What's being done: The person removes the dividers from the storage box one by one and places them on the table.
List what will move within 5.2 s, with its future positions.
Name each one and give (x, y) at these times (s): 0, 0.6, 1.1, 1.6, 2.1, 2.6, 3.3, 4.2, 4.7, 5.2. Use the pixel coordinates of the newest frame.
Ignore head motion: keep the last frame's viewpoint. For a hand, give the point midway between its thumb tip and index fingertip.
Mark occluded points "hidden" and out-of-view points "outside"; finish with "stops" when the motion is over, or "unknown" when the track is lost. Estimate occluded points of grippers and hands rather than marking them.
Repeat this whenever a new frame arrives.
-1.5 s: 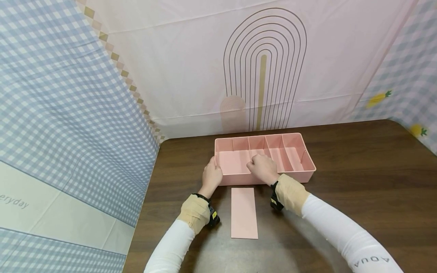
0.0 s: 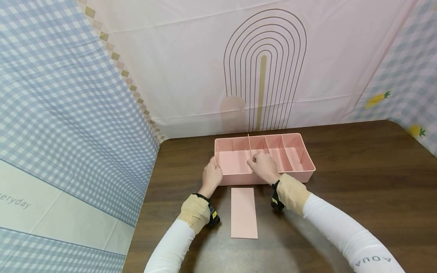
pink plastic divider: (250, 152) (250, 152) (250, 151) (250, 150) (250, 150) (250, 149) (251, 147) stops
right hand: (256, 162) (256, 161) (256, 161) (256, 160) (256, 159) (256, 158) stops

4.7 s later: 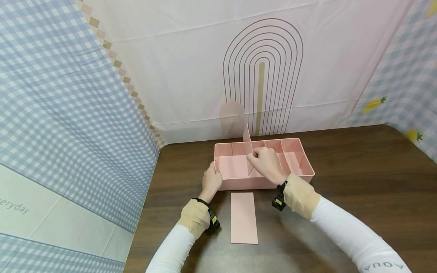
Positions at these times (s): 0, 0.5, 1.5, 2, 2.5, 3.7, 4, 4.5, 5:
pink plastic divider: (249, 147) (248, 150) (247, 160) (247, 167) (253, 175) (262, 191) (263, 193) (269, 199) (273, 205)
right hand: (257, 158) (258, 160) (260, 170) (262, 177) (269, 186) (279, 199) (280, 202) (286, 208) (291, 211)

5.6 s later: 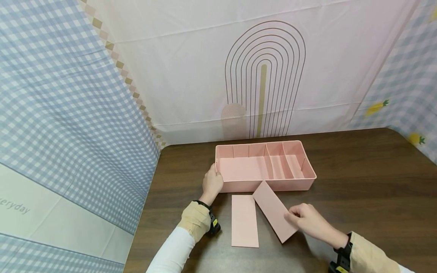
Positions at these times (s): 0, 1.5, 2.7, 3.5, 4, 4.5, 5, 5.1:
pink plastic divider: (275, 212) (278, 216) (277, 220) stops
right hand: (292, 219) (295, 227) (293, 234) (291, 237) unknown

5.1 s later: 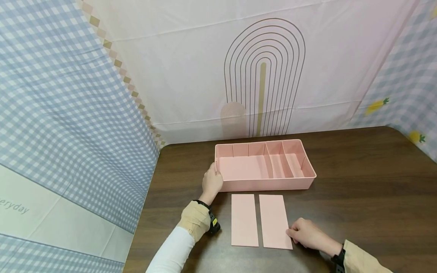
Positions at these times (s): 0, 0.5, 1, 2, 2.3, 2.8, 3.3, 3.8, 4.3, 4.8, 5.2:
right hand: (292, 237) (292, 236) (293, 237) (292, 231) (291, 228) (291, 221) (289, 212) (287, 205) (286, 199) (286, 194) (285, 191)

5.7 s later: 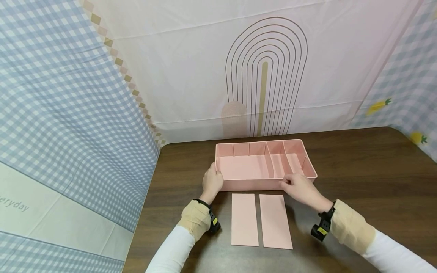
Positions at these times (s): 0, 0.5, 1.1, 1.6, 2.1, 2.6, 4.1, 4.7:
right hand: (286, 186) (286, 182) (285, 178) (283, 175) (281, 174) (280, 172) stops

